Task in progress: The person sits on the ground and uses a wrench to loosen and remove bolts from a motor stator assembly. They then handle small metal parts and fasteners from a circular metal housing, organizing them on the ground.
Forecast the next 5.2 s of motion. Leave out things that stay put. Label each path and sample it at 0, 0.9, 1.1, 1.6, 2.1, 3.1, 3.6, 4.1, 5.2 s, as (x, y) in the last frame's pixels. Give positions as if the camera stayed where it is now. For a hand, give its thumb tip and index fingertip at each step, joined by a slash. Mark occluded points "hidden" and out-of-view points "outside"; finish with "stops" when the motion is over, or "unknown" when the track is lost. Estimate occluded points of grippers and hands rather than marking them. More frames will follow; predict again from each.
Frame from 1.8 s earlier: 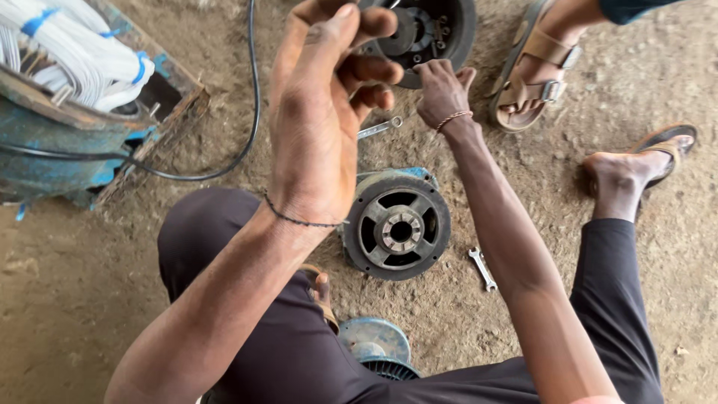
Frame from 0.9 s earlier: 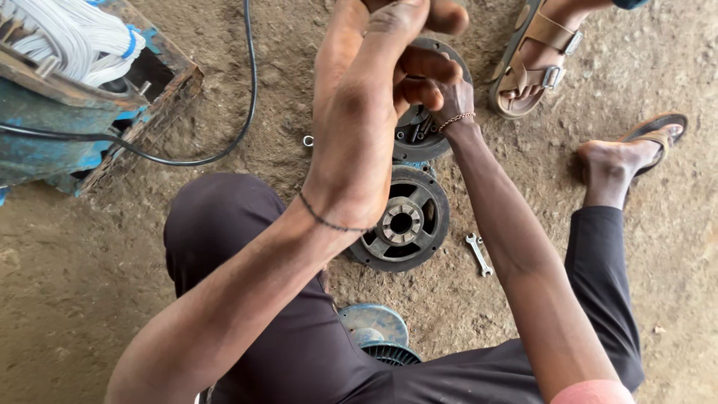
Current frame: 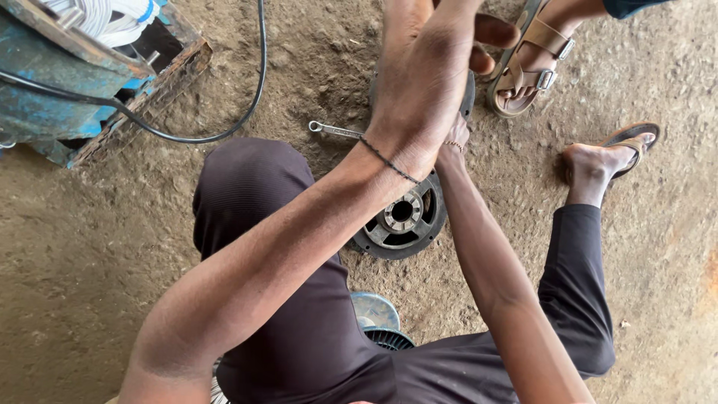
left hand: outside outside outside/(483, 4) outside/(498, 21) outside/(492, 17) outside outside (332, 36)/(355, 37) outside
right hand: (421, 106)/(431, 106) (416, 100)/(429, 104) (440, 104)/(444, 114) (445, 94)/(447, 105) (437, 104)/(449, 114) (482, 104)/(470, 104) (420, 122)/(424, 124) (440, 112)/(437, 112) (490, 98)/(454, 108)

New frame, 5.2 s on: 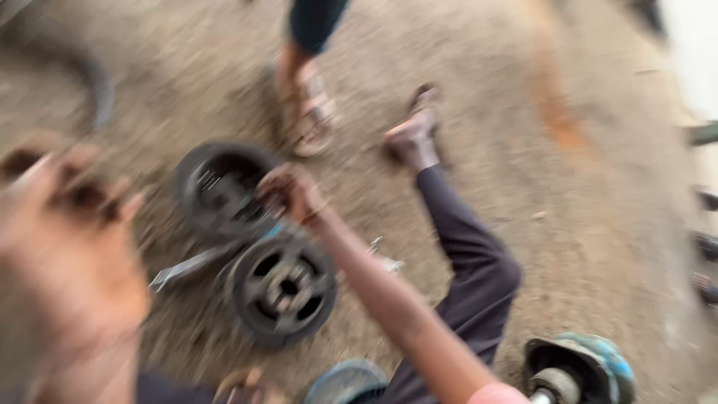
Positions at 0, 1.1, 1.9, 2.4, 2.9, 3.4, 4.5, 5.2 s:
silver threaded stud: hidden (277, 181) (356, 245) (353, 258) (320, 234) (301, 228) hidden hidden
silver threaded stud: hidden hidden (309, 259) (297, 256) (270, 201) (240, 139) (242, 134) hidden
left hand: (47, 177)/(50, 166) (129, 201)/(151, 200) (298, 249)/(315, 246) (288, 239)/(300, 230) (196, 151)/(216, 152) (216, 126)/(239, 123) (217, 123)/(245, 123) (224, 122)/(251, 122)
right hand: (280, 158)/(261, 183) (275, 177)/(277, 189) (367, 255)/(355, 240) (364, 258)/(359, 247) (323, 239)/(316, 222) (299, 228)/(298, 222) (282, 228)/(292, 219) (287, 225)/(301, 221)

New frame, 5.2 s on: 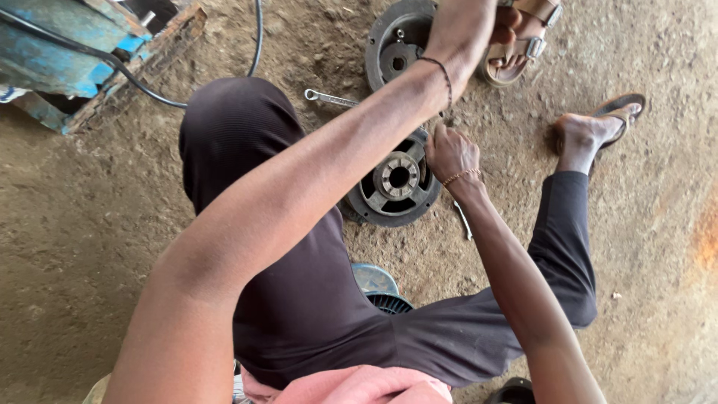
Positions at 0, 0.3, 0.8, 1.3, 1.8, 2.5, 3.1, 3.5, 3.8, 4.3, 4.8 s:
silver threaded stud: hidden hidden hidden hidden (459, 135) (470, 164) (380, 158) hidden hidden hidden hidden
silver threaded stud: hidden hidden hidden hidden (453, 114) (468, 129) (493, 37) (526, 31) (525, 27) hidden hidden
left hand: outside/(513, 0) outside (470, 7)/(474, 11) (465, 42)/(472, 37) (457, 126)/(470, 128) (466, 144)/(481, 132) (500, 52)/(505, 38) (531, 41)/(539, 24) (536, 35)/(542, 30) (537, 23)/(543, 46) (539, 24)/(537, 55)
right hand: (428, 130)/(439, 136) (427, 131)/(437, 139) (427, 144)/(426, 151) (425, 147)/(424, 145) (473, 158)/(470, 138) (459, 168)/(473, 162) (373, 149)/(373, 135) (371, 158)/(373, 152) (369, 151)/(376, 149) (369, 157)/(379, 165) (363, 150)/(374, 162)

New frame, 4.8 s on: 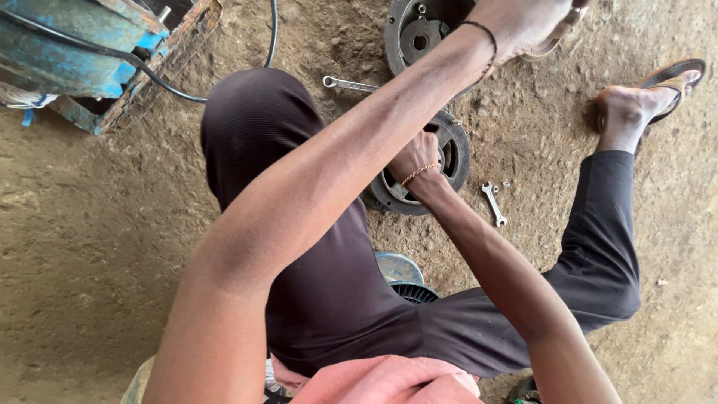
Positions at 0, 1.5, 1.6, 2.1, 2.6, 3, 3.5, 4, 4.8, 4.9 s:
silver threaded stud: hidden hidden hidden hidden hidden (431, 148) (430, 174) (414, 191) hidden hidden
silver threaded stud: hidden outside outside outside (491, 34) (493, 58) (495, 84) (498, 70) hidden hidden
left hand: outside/(585, 20) (511, 11)/outside (506, 6)/outside (491, 17)/(511, 1) (477, 83)/(479, 87) (475, 113)/(474, 118) (490, 95)/(496, 89) (486, 74)/(498, 71) (508, 80)/(509, 58) (502, 68)/(509, 53)
right hand: (386, 135)/(399, 147) (380, 129)/(390, 130) (378, 136)/(384, 130) (371, 128)/(381, 129) (458, 104)/(432, 101) (445, 133)/(435, 123) (438, 178)/(434, 169) (411, 196)/(414, 184) (383, 201)/(393, 202) (379, 194)/(393, 196)

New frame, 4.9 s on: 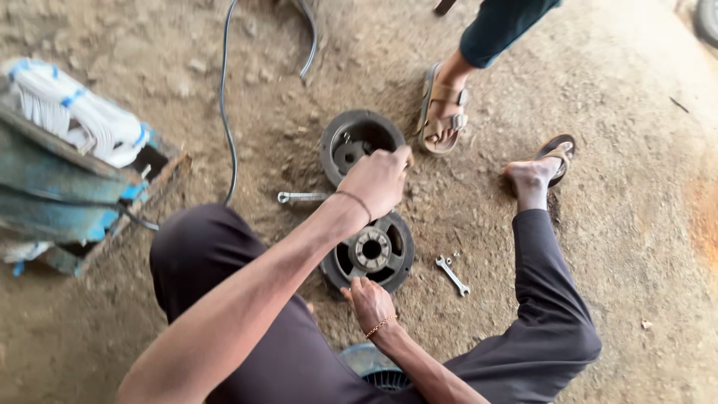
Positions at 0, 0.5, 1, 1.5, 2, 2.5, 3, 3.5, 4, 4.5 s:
silver threaded stud: hidden hidden (394, 170) hidden hidden hidden hidden hidden (384, 167) (374, 167)
left hand: (401, 172)/(403, 161) (395, 171)/(396, 163) (395, 174)/(397, 167) (398, 171)/(399, 166) (420, 165)/(427, 158) (402, 165)/(426, 148) (399, 167)/(402, 160) (396, 167)/(397, 158) (389, 176)/(390, 163) (376, 176)/(379, 167)
right hand: (343, 290)/(356, 290) (341, 290)/(356, 288) (351, 288)/(352, 283) (356, 294)/(351, 283) (361, 290)/(357, 283) (358, 285)/(362, 282) (339, 284)/(361, 293) (345, 292)/(352, 283) (334, 289)/(350, 293) (332, 298)/(353, 310)

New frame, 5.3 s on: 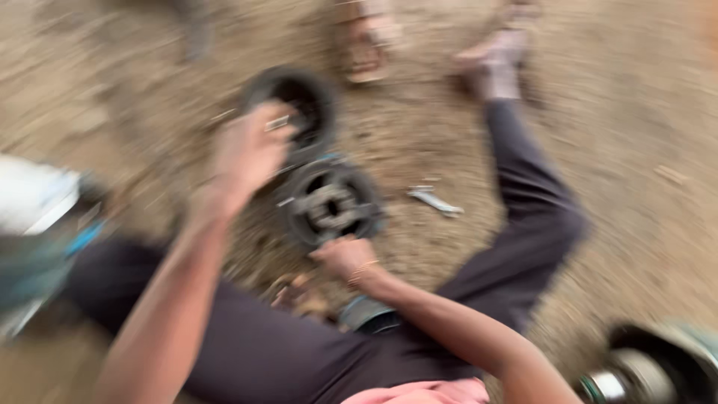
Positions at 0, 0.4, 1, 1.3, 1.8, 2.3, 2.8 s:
silver threaded stud: (277, 122) (278, 121) (316, 140) (331, 143) (334, 153) (383, 194) (380, 214)
left hand: (281, 136)/(283, 116) (280, 126)/(277, 115) (316, 134)/(330, 124) (320, 133)/(341, 128) (332, 150)/(344, 140) (381, 187)/(381, 180) (347, 132)/(345, 131)
right hand: (328, 265)/(314, 255) (318, 255)/(336, 255) (320, 255)/(337, 255) (320, 258)/(334, 253) (319, 243)/(335, 253) (392, 198)/(395, 189) (384, 215)/(382, 207)

